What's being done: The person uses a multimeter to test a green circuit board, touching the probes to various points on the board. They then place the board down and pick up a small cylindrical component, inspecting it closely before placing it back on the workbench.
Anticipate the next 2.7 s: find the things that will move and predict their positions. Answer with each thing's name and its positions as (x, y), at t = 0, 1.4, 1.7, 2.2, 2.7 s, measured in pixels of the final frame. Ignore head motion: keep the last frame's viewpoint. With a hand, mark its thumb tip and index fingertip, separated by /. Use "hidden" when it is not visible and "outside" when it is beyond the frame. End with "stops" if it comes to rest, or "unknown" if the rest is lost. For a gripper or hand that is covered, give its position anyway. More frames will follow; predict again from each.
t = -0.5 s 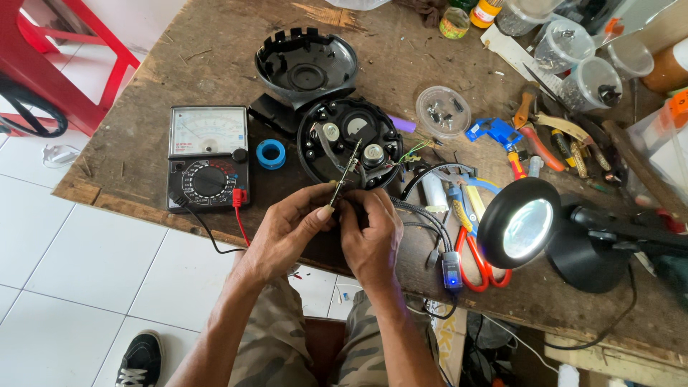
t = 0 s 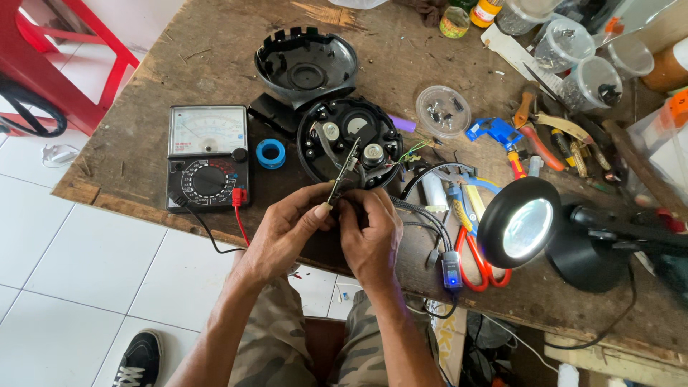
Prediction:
green circuit board: (345, 173) (337, 171) (338, 170) (333, 169) (330, 169)
left hand: (326, 204)/(335, 187) (317, 200)/(331, 185) (318, 199)/(331, 185) (314, 195)/(332, 184) (310, 193)/(330, 186)
right hand: (342, 201)/(343, 198) (385, 199)/(412, 168) (389, 198)/(424, 165) (379, 204)/(401, 173) (379, 202)/(400, 170)

